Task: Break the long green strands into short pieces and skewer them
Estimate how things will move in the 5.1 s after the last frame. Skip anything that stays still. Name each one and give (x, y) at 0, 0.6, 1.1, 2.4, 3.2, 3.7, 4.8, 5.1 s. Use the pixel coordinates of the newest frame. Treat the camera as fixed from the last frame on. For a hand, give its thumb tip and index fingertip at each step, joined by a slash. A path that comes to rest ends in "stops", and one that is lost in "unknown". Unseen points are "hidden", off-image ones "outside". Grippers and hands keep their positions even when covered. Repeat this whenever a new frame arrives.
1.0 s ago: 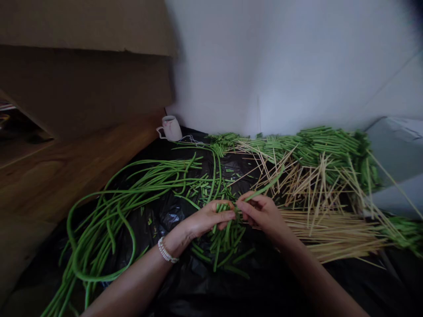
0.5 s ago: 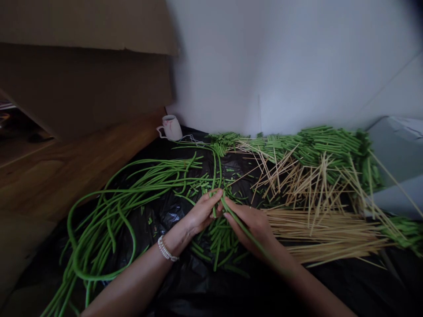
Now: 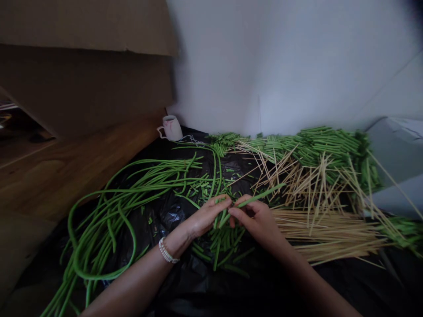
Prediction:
long green bean: (252, 199) (252, 195) (243, 208) (236, 203) (235, 198) (223, 208) hidden hidden
handful of short green bean pieces: (220, 215) (220, 217) (216, 208) (224, 217) (219, 211) (214, 206) (217, 215) (211, 195)
left hand: (233, 199)/(230, 208) (236, 211)/(233, 214) (227, 194)/(225, 202) (234, 204)/(237, 204) (231, 199)/(229, 206) (224, 191)/(224, 196) (232, 203)/(230, 211) (217, 183)/(216, 186)
right hand: (229, 210)/(232, 214) (238, 201)/(239, 203) (235, 208)/(229, 197) (230, 210)/(228, 204) (244, 198)/(240, 198) (230, 215)/(221, 212) (236, 203)/(236, 218) (249, 191)/(247, 206)

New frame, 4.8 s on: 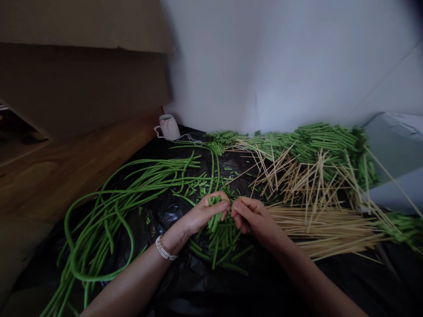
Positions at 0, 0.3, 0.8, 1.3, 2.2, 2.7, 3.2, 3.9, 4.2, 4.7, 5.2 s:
handful of short green bean pieces: (215, 214) (209, 194) (225, 202) hidden hidden hidden hidden hidden hidden hidden hidden
long green bean: (217, 162) (217, 162) (217, 162) (218, 163) (234, 175) (262, 170) (271, 175) (264, 171) (279, 184) (267, 177) (273, 180)
left hand: (229, 202)/(228, 209) (214, 182)/(214, 185) (223, 193)/(232, 187) (215, 200)/(210, 198) (233, 230)/(237, 227) (231, 206)/(231, 210) (225, 196)/(227, 198) (227, 195)/(232, 196) (221, 188)/(221, 200) (235, 213)/(237, 219) (229, 201)/(228, 205)
right hand: (233, 201)/(234, 217) (246, 190)/(245, 204) (245, 190)/(244, 204) (243, 192)/(241, 205) (236, 200)/(240, 207) (244, 197)/(252, 203) (230, 208)/(231, 211) (227, 211)/(225, 212) (245, 192)/(242, 196) (237, 198)/(239, 201) (242, 195)/(237, 197)

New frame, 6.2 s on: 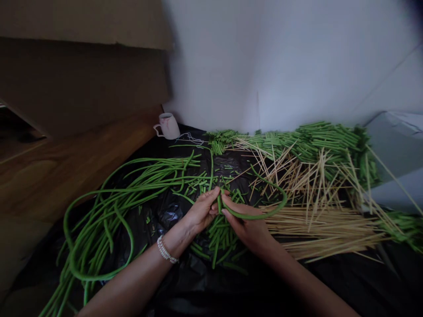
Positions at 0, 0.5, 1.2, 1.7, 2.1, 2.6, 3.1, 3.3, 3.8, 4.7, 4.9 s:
long green bean: (286, 198) (283, 203) (286, 209) (286, 213) (302, 212) (299, 207) (290, 256) (292, 254) (286, 205) (268, 215) (269, 220)
handful of short green bean pieces: hidden hidden hidden hidden (219, 201) (217, 203) (219, 205) (207, 192) (217, 211) (217, 205) (216, 204)
left hand: (221, 188)/(226, 195) (221, 189)/(224, 196) (222, 190)/(224, 198) (224, 191)/(225, 198) (232, 199)/(233, 203) (223, 189)/(225, 198) (223, 190)/(230, 196) (211, 180)/(215, 186) (232, 203)/(232, 216) (223, 190)/(221, 199) (220, 187)/(222, 197)
right hand: (225, 213)/(219, 196) (223, 215)/(218, 202) (223, 215)/(218, 201) (224, 215)/(217, 201) (241, 197)/(235, 194) (240, 195)/(240, 203) (227, 211)/(225, 217) (226, 212)/(230, 226) (231, 206)/(237, 212) (227, 212)/(221, 201) (225, 215)/(218, 202)

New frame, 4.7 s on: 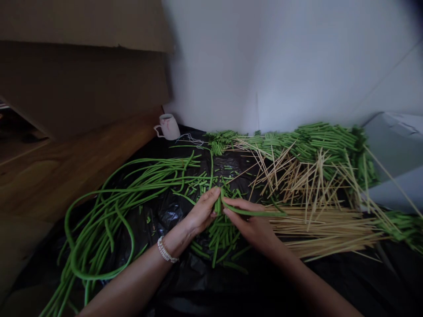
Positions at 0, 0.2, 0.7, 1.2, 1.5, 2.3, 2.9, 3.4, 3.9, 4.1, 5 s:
long green bean: (268, 214) (268, 220) (265, 223) (260, 188) (261, 186) (256, 210) (256, 193) (260, 192) (289, 249) (266, 260) (249, 193)
handful of short green bean pieces: (217, 204) (216, 204) (216, 207) (215, 216) (216, 218) (209, 200) (216, 206) (215, 217) (212, 210) (211, 211) (214, 218)
left hand: (223, 190)/(221, 198) (220, 187)/(222, 197) (225, 191)/(226, 195) (229, 198)/(231, 208) (234, 211)/(232, 216) (215, 183)/(216, 191) (230, 198)/(226, 209) (232, 207)/(231, 209) (222, 191)/(217, 202) (222, 191)/(217, 201) (231, 206)/(235, 212)
right hand: (227, 211)/(221, 201) (225, 214)/(218, 202) (223, 216)/(215, 205) (232, 202)/(229, 205) (242, 192)/(241, 195) (222, 218)/(212, 206) (231, 203)/(232, 206) (239, 196)/(236, 199) (230, 211)/(224, 201) (227, 215)/(220, 205) (237, 197)/(240, 204)

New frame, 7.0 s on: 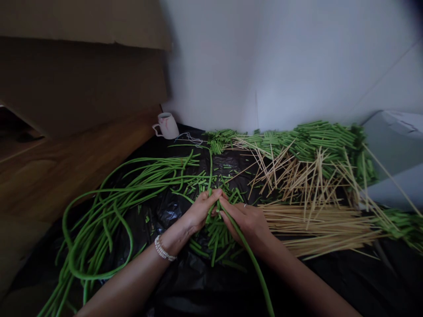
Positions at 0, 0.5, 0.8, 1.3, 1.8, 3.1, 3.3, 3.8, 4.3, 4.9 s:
long green bean: (249, 250) (281, 200) (258, 183) (246, 196) (253, 194) (241, 198) (240, 197) (235, 208) (236, 198) (228, 202)
handful of short green bean pieces: (212, 210) (213, 214) (211, 219) (212, 225) (213, 214) (211, 218) (215, 223) (213, 225) (212, 212) (205, 204)
left hand: (225, 191)/(225, 201) (230, 202)/(227, 213) (231, 203)/(226, 217) (233, 214)/(233, 224) (228, 198)/(226, 201) (230, 202)/(227, 208) (234, 211)/(232, 211) (233, 214)/(234, 220) (227, 198)/(225, 196) (216, 190)/(214, 196)
right hand: (225, 214)/(219, 198) (238, 194)/(233, 198) (244, 187)/(248, 205) (244, 188)/(241, 197) (235, 197)/(232, 195) (235, 197)/(235, 208) (228, 202)/(229, 207) (235, 197)/(234, 205) (234, 199)/(229, 194) (235, 197)/(226, 201)

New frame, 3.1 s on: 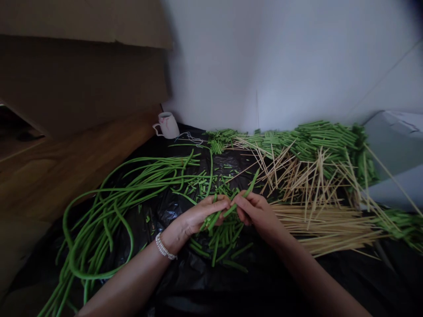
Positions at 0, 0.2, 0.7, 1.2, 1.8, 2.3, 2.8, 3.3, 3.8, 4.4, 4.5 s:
long green bean: (243, 198) (242, 196) (237, 208) (237, 197) (230, 202) (230, 207) hidden hidden hidden hidden hidden
handful of short green bean pieces: (212, 217) (216, 223) (214, 225) (213, 212) (207, 204) (214, 216) (214, 221) (213, 219) (213, 214) (222, 204) hidden
left hand: (231, 202)/(228, 208) (236, 211)/(234, 211) (235, 214)/(235, 220) (228, 198)/(227, 196) (217, 189)/(215, 196) (229, 203)/(230, 200) (232, 208)/(228, 211) (232, 204)/(228, 209) (226, 195)/(224, 204) (221, 185)/(226, 180) (214, 183)/(218, 180)
right hand: (236, 196)/(237, 208) (230, 202)/(230, 207) (236, 197)/(235, 205) (236, 199)/(230, 194) (236, 197)/(228, 201) (228, 207)/(229, 202) (238, 211)/(236, 215) (241, 211)/(237, 216) (238, 199)/(242, 213) (244, 191)/(242, 202) (243, 192)/(240, 203)

